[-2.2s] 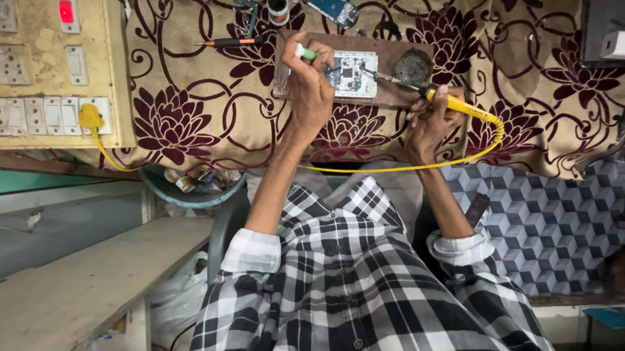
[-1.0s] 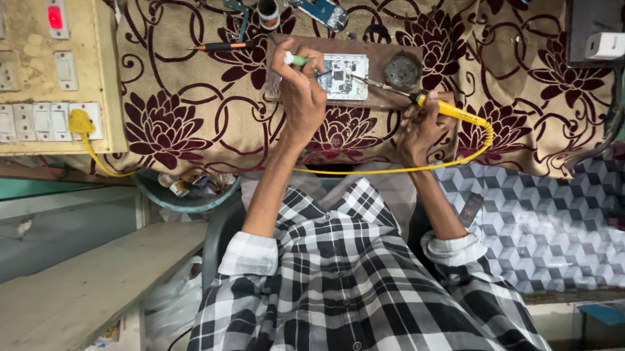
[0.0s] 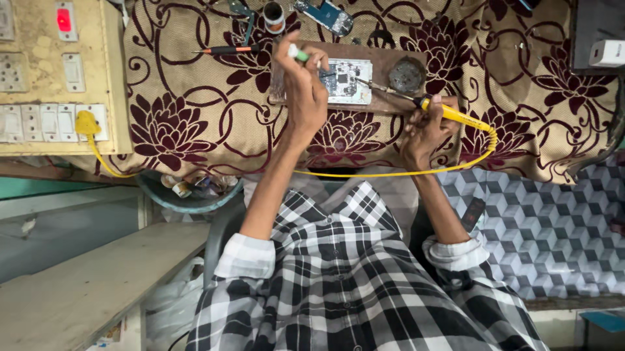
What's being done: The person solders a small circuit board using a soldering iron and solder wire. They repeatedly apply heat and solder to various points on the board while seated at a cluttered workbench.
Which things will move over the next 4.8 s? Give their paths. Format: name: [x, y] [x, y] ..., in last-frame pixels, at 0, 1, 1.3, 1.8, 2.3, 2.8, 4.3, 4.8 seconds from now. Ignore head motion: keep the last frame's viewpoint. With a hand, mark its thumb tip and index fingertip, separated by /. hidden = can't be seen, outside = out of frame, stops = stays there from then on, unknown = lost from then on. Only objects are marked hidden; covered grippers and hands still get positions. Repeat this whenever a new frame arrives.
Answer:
green-handled screwdriver with white cap: [303, 57] [315, 49] [311, 51] [314, 49] [314, 49] [315, 51] stops
left hand: [312, 58]/[302, 36] [324, 48]/[320, 32] [319, 54]/[318, 34] [322, 51]/[320, 31] [321, 53]/[320, 33] [323, 52]/[321, 35] [316, 54]/[313, 35] [317, 55]/[315, 37]

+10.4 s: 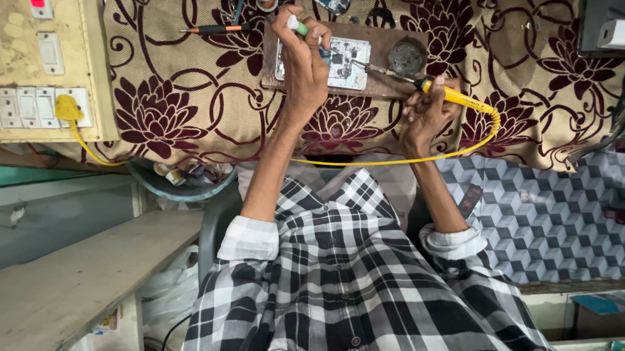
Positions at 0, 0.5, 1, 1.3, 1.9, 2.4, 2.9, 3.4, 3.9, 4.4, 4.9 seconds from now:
left hand: [309, 29]/[307, 12] [310, 30]/[308, 13] [310, 27]/[306, 10] [306, 27]/[303, 9] [314, 26]/[314, 4] [315, 33]/[318, 14] [319, 27]/[318, 10] stops

